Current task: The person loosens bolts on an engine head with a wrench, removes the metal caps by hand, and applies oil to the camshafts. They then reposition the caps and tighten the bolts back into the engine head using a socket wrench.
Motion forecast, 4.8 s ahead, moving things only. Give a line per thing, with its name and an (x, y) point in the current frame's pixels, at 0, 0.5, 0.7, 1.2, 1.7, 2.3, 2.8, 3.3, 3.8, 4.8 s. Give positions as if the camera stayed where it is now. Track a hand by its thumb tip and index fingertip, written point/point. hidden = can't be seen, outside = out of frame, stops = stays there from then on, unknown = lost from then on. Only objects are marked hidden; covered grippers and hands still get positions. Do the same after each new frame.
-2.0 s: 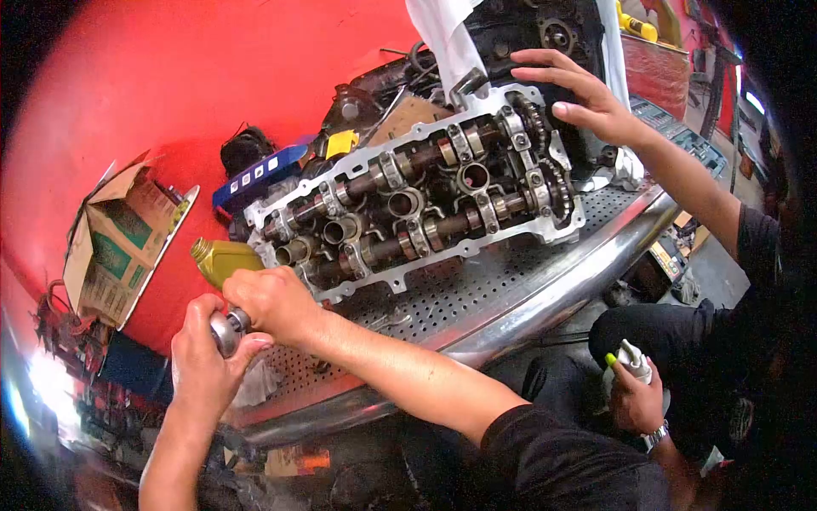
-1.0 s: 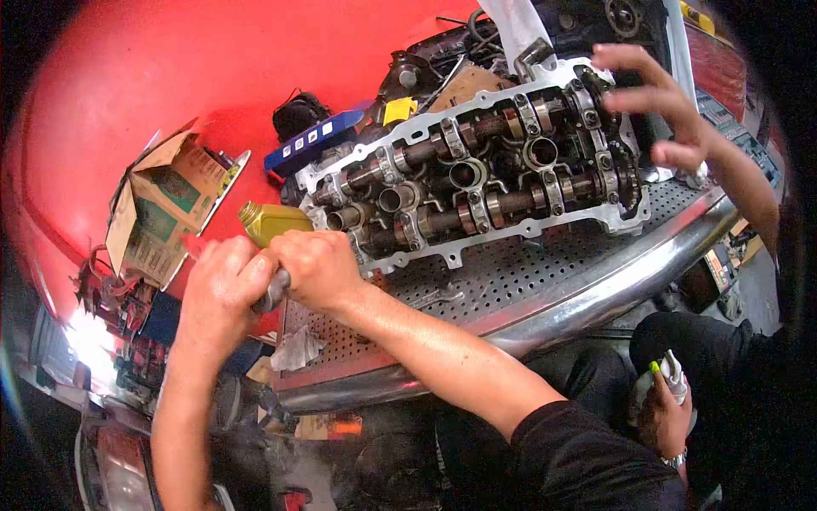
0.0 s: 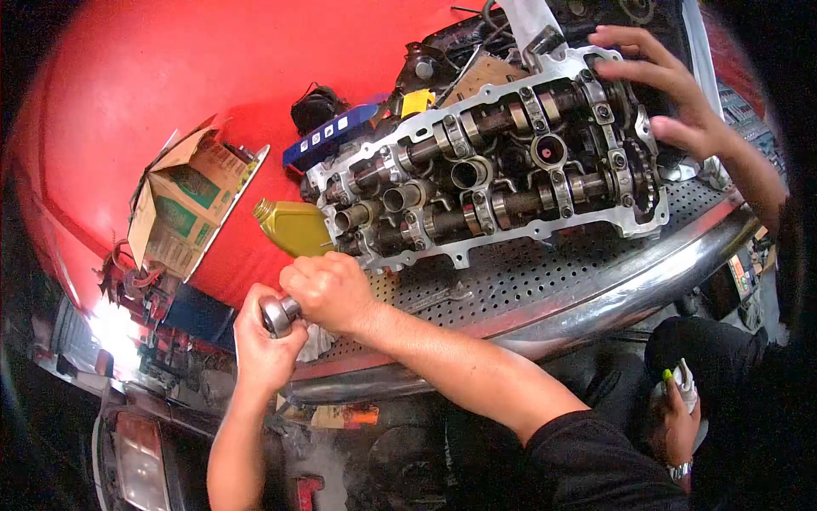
red-handled ratchet socket wrench with extension: (280, 314) (278, 313) (290, 329) (285, 343) (279, 352) (313, 350) (340, 346) (332, 342) stops
left hand: (293, 322)/(280, 308) (300, 323)/(285, 312) (324, 338)/(303, 322) (318, 354)/(300, 337) (288, 352)/(278, 340) (323, 348)/(308, 334) (344, 354)/(320, 340) stops
right hand: (291, 292)/(300, 290) (301, 303)/(307, 298) (296, 302)/(303, 296) (288, 312)/(296, 309) (297, 349)/(296, 336) (320, 339)/(317, 327) (508, 288)/(516, 279) (634, 165)/(642, 142) (637, 166)/(637, 149) (644, 215)/(645, 179)

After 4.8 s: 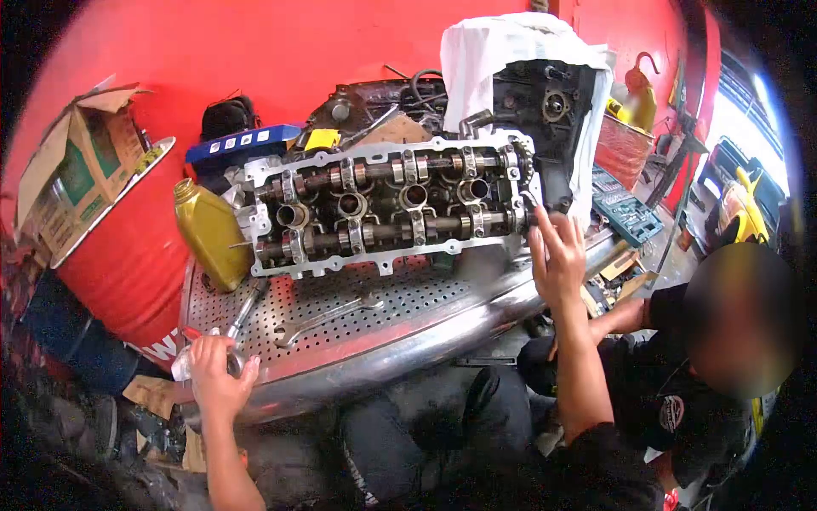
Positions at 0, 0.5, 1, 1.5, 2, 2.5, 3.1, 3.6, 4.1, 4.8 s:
left hand: (251, 362)/(231, 348) (252, 362)/(230, 348) (252, 362)/(231, 349) (251, 361)/(229, 350) (259, 324)/(243, 317) (301, 260)/(290, 265) (295, 323)/(281, 320) (299, 327)/(287, 325) (303, 305)/(292, 303) (295, 250)/(285, 266)
right hand: (535, 236)/(538, 214) (536, 246)/(540, 226) (534, 237)/(544, 248) (539, 236)/(549, 244) (532, 271)/(532, 279) (504, 262)/(512, 257) (540, 222)/(542, 228) (545, 210)/(548, 219) (518, 293)/(521, 290) (465, 350)/(473, 344)

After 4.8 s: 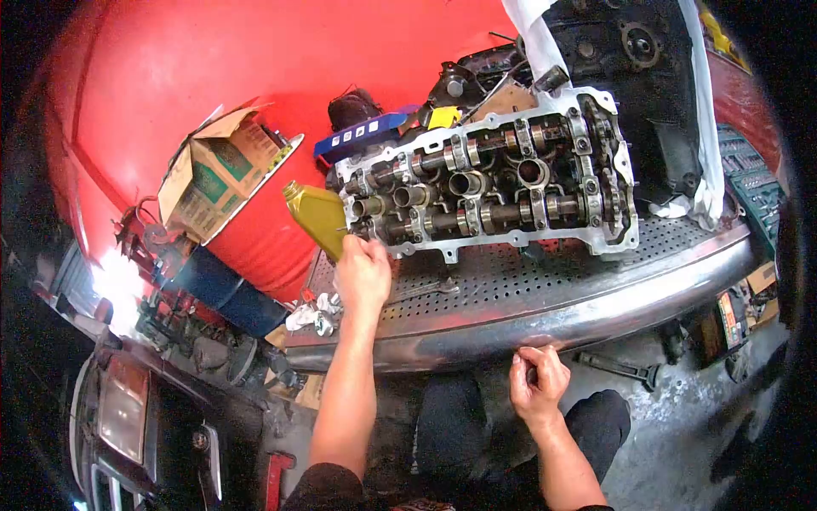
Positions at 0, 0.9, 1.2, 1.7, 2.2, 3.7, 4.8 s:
left hand: (370, 237)/(365, 250) (372, 238)/(364, 248) (371, 241)/(362, 248) (373, 235)/(364, 245) (370, 245)/(360, 241) (357, 251)/(351, 255) (353, 167)/(351, 176)
right hand: (520, 357)/(525, 353) (521, 358)/(525, 355) (523, 357)/(527, 354) (524, 357)/(527, 355) (523, 357)/(527, 355) (596, 107)/(617, 117) (601, 200)/(607, 191)

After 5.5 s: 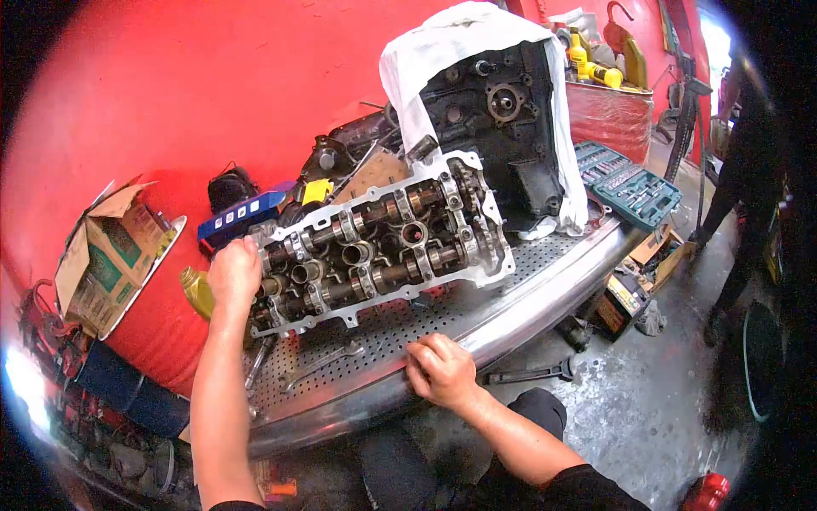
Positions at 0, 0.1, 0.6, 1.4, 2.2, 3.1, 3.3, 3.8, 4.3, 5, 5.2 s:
left hand: (251, 242)/(243, 254) (252, 242)/(246, 255) (254, 246)/(242, 253) (254, 246)/(248, 258) (255, 250)/(248, 242) (251, 245)/(241, 257) (252, 243)/(241, 256) (250, 243)/(241, 259) (251, 241)/(241, 236) (253, 249)/(245, 248) (252, 243)/(240, 255)
right hand: (410, 360)/(412, 349) (410, 360)/(413, 351) (412, 362)/(413, 351) (414, 362)/(415, 354) (419, 366)/(418, 355) (423, 367)/(421, 355) (422, 368)/(421, 354) (421, 370)/(420, 354) (421, 368)/(422, 355) (442, 323)/(447, 315) (462, 303)/(467, 298)

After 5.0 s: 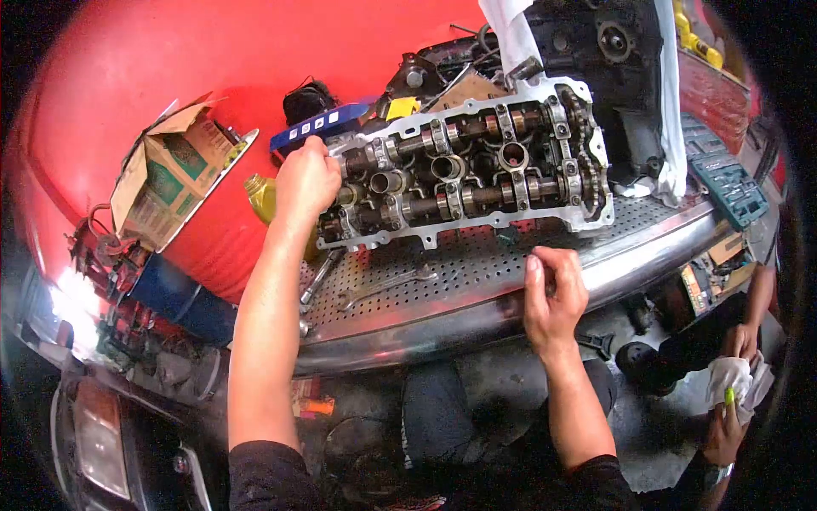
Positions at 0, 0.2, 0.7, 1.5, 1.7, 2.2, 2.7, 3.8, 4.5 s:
left hand: (329, 154)/(319, 154) (327, 148)/(313, 161) (310, 178)/(305, 188) (342, 212)/(335, 218) stops
right hand: (531, 262)/(538, 254) (557, 245)/(563, 240) (589, 152)/(604, 159) (461, 149)/(472, 134) (332, 170)/(336, 153) (331, 165)/(327, 160) (331, 167)/(321, 162) (342, 179)/(324, 181) (338, 183)/(328, 183)

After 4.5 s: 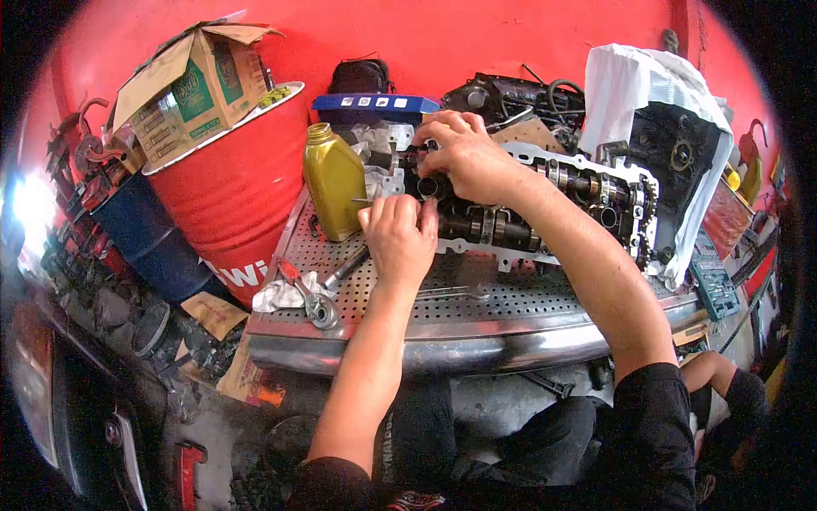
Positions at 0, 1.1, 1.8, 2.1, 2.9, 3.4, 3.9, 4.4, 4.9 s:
left hand: (427, 207)/(419, 210) (430, 205)/(419, 211) (431, 206)/(419, 210) (429, 205)/(417, 210) (430, 206)/(417, 208) (428, 207)/(418, 208) (424, 206)/(415, 221) (420, 210)/(414, 225) (415, 179)/(404, 171)
right hand: (441, 175)/(429, 170) (442, 173)/(430, 167) (441, 171)/(429, 165) (442, 171)/(424, 164) (444, 173)/(424, 167) (446, 170)/(423, 164) (604, 171)/(625, 162) (664, 209)/(669, 224) (670, 232)/(681, 245)

